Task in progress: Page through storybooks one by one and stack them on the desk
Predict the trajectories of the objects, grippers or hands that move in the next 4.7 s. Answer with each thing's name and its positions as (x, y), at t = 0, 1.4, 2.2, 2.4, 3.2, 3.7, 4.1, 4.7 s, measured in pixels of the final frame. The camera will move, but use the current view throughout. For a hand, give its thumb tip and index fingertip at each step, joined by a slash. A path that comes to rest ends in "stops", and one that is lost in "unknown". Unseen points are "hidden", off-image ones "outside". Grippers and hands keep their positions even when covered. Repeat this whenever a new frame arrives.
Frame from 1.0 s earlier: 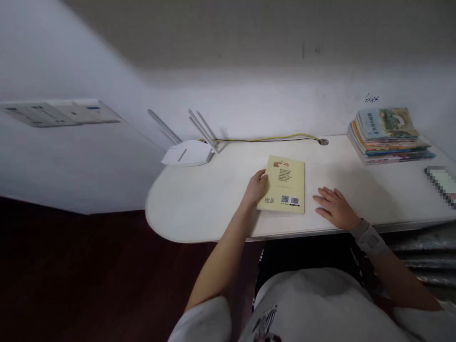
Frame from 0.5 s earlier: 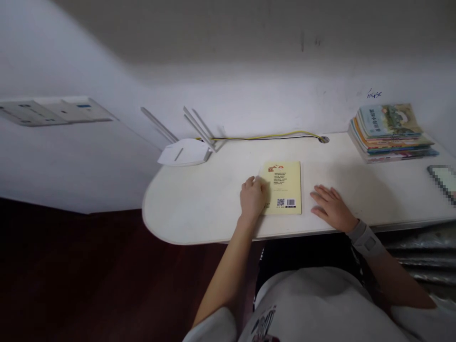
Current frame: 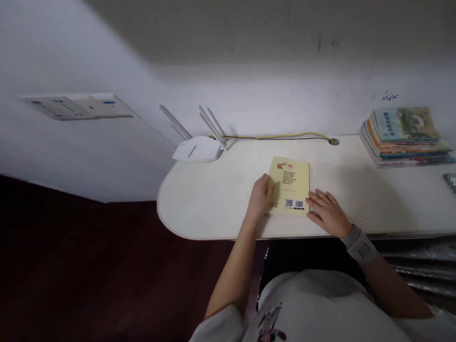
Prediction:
yellow storybook: (289, 186) (302, 188) (298, 193) (297, 192) (301, 193) (303, 191) stops
left hand: (275, 183)/(274, 178) (348, 206)/(345, 188) unknown
right hand: (310, 213)/(306, 201) (344, 205)/(342, 189) stops

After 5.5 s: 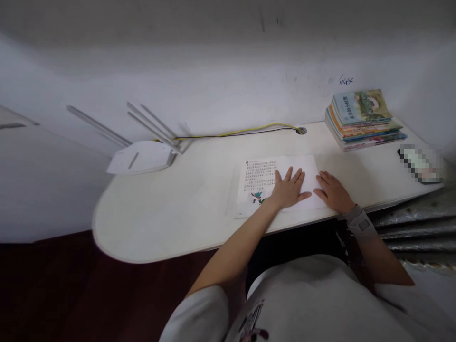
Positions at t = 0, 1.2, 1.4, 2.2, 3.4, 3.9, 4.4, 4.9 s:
yellow storybook: (280, 184) (281, 184) (282, 183) (284, 183) (284, 190) stops
right hand: (315, 191)/(315, 177) (315, 190)/(315, 177) (315, 190)/(316, 177) (315, 190)/(315, 177) (290, 203)/(290, 186) (296, 201)/(294, 185) (297, 200)/(296, 185) (278, 218)/(279, 200)

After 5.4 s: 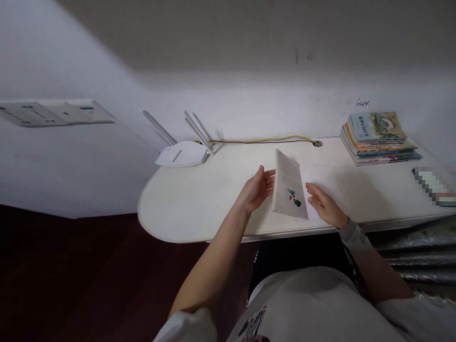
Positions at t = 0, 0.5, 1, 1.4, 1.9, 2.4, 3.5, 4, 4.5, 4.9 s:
yellow storybook: (299, 190) (326, 189) (325, 190) (322, 186) (319, 189) (315, 189) stops
left hand: (264, 165)/(282, 174) (311, 197)/(302, 183) (311, 199)/(302, 185) (313, 200)/(303, 185) (284, 193)/(279, 181) (284, 193)/(278, 179) (291, 197)/(280, 182) (292, 198)/(281, 182) (290, 198)/(281, 184) (317, 219)/(313, 192)
right hand: (309, 196)/(304, 182) (339, 193)/(338, 183) (343, 187)/(340, 181) (338, 168)/(327, 158) (295, 187)/(288, 173) (287, 189)/(281, 176) (295, 178)/(296, 163) (293, 180)/(294, 166) (299, 175)/(299, 163) (298, 175)/(297, 164)

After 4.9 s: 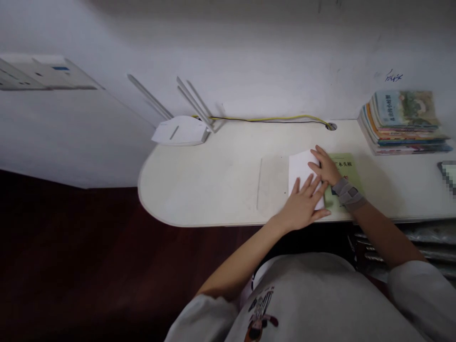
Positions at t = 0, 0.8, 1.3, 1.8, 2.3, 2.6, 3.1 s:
clear plastic book cover: (298, 182) (296, 184) (290, 187) (290, 190) (290, 190) (289, 190) (293, 185)
left hand: (329, 213)/(326, 183) (292, 186)/(292, 175) (269, 188)/(275, 176) (276, 178)/(285, 168) (282, 170)/(287, 162) (275, 172)/(276, 162) (322, 219)/(326, 197)
right hand: (309, 163)/(308, 151) (308, 169)/(306, 157) (306, 169)/(303, 158) (305, 170)/(302, 157) (305, 170)/(301, 157) (305, 170)/(301, 159) (306, 167)/(302, 155)

